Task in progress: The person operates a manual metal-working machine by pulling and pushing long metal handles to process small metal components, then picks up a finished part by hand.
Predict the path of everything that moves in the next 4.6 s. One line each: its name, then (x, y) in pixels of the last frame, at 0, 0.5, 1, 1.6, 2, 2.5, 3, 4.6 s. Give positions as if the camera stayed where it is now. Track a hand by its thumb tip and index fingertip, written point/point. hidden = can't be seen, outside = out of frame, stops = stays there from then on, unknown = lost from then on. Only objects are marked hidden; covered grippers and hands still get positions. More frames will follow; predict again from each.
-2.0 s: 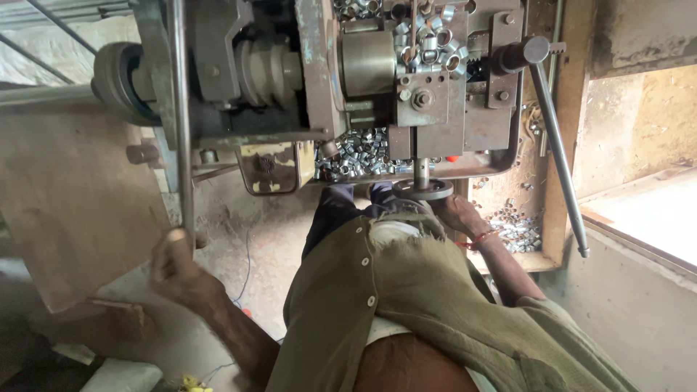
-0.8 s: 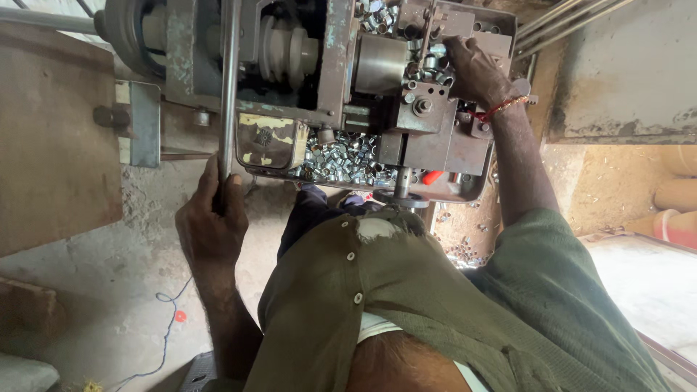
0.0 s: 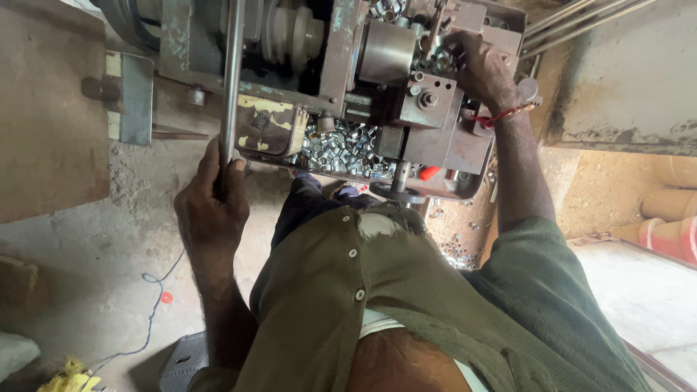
long shiny steel lever with knob: (232, 76) (233, 80) (230, 87) (233, 90) (231, 76) (230, 69) (229, 68) (227, 62)
right hand: (441, 65)/(450, 35) (436, 60)/(442, 30) (445, 65)/(448, 32) (430, 72)/(437, 41) (429, 61)/(436, 34) (429, 49)/(434, 37) (433, 48)/(439, 41) unknown

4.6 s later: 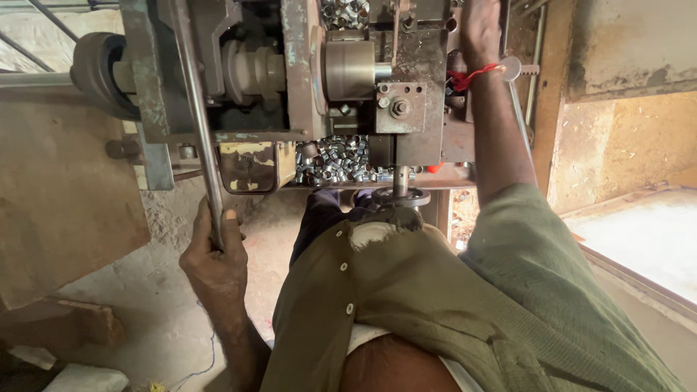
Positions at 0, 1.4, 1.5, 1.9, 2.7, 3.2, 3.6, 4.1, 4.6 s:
long shiny steel lever with knob: (198, 118) (204, 126) (206, 130) (219, 138) (226, 140) (236, 146) (231, 149) (199, 134) (136, 108)
dark metal feed lever with round hub: (523, 136) (523, 136) (523, 136) (523, 136) (523, 136) (523, 136) (523, 136) (523, 136) (486, 144)
black handwheel with crank pin: (401, 197) (396, 198) (391, 210) stops
metal cross slide with tool post: (401, 108) (399, 110) (388, 126) stops
left hand: (230, 212)/(209, 190) (233, 216)/(212, 197) (236, 217)/(215, 198) (245, 223)/(225, 193) (259, 233)/(224, 176) (269, 231)/(233, 173) (263, 239)/(247, 180) (234, 255)/(234, 192) (223, 223)/(238, 223)

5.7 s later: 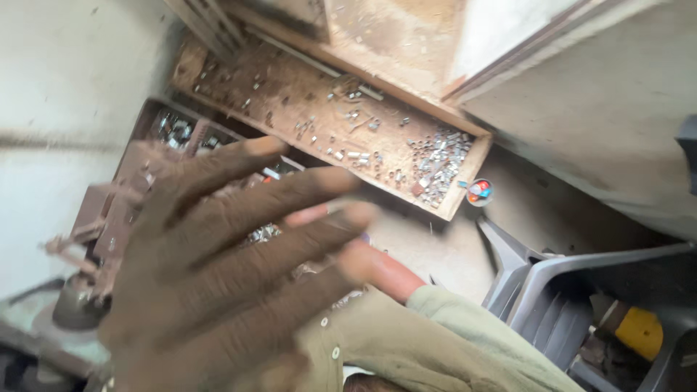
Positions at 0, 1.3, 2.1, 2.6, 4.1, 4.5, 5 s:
long shiny steel lever with knob: hidden (101, 192) (122, 216) (123, 217) (121, 218) (121, 215) (134, 215)
short silver metal rod: hidden hidden hidden (375, 205) hidden (312, 132) hidden
left hand: (327, 307)/(355, 258) (167, 278)/(149, 254) (160, 283)/(154, 276) (156, 281)/(149, 275) (156, 282)/(153, 279) (150, 284)/(147, 283) (159, 284)/(154, 286)
right hand: (311, 190)/(317, 181) (409, 90)/(416, 86) (425, 80)/(424, 92) (376, 217)/(381, 213) (299, 137)/(308, 135) (305, 132)/(320, 139) (322, 138)/(333, 136)

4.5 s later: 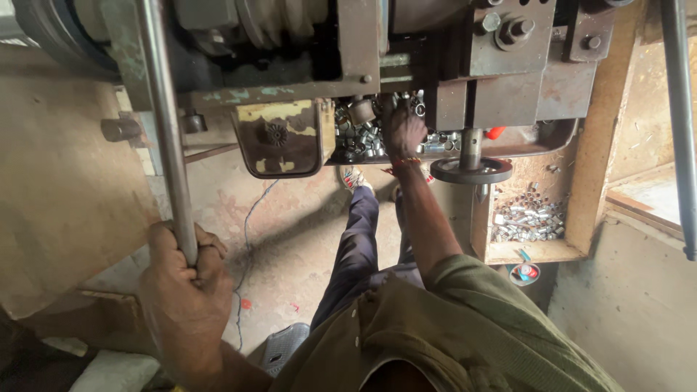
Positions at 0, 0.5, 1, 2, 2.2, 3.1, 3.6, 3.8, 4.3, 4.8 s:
long shiny steel lever with knob: (164, 118) (174, 120) (168, 125) (180, 133) (182, 134) (167, 131) (179, 137) (178, 135) (179, 133) (183, 145)
short silver metal rod: (394, 101) hidden hidden hidden hidden (418, 100) (421, 104) (421, 100) (420, 106) (419, 112)
left hand: (202, 245)/(199, 241) (212, 246)/(204, 247) (213, 244)/(201, 250) (219, 250)/(210, 247) (221, 250)/(214, 248) (209, 253)/(202, 250) (218, 256)/(214, 253) stops
right hand: (389, 99)/(397, 113) (399, 113)/(410, 115) (347, 103)/(357, 102) (363, 120)/(383, 118) (369, 136)/(381, 134) (408, 104)/(414, 112) (415, 106)/(408, 114) (414, 108)/(415, 112) (397, 95)/(413, 88) (409, 131)/(418, 126)

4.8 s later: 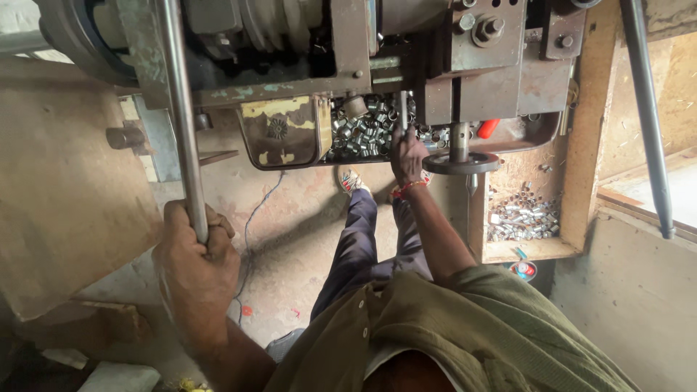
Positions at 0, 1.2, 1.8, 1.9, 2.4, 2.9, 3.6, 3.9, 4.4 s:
long shiny steel lever with knob: (182, 109) (213, 154) (169, 92) stops
short silver metal rod: (404, 112) (406, 198) (384, 221) (395, 217) (427, 182) (532, 154) (523, 105) (514, 115) (514, 115)
left hand: (212, 224)/(209, 218) (203, 212)/(237, 182) (350, 219)/(347, 195) (356, 214)/(352, 194) (374, 190)/(371, 169) (375, 160)/(371, 150) (329, 206)/(307, 203) (317, 236)/(302, 239) (240, 245)/(235, 234)
right hand: (395, 130)/(404, 126) (402, 224)/(416, 239) (402, 237)/(410, 226) (410, 233)/(420, 222) (433, 206)/(451, 196) (514, 180)/(505, 195) (512, 106)/(525, 109) (489, 157)/(500, 154) (471, 176)/(471, 174)

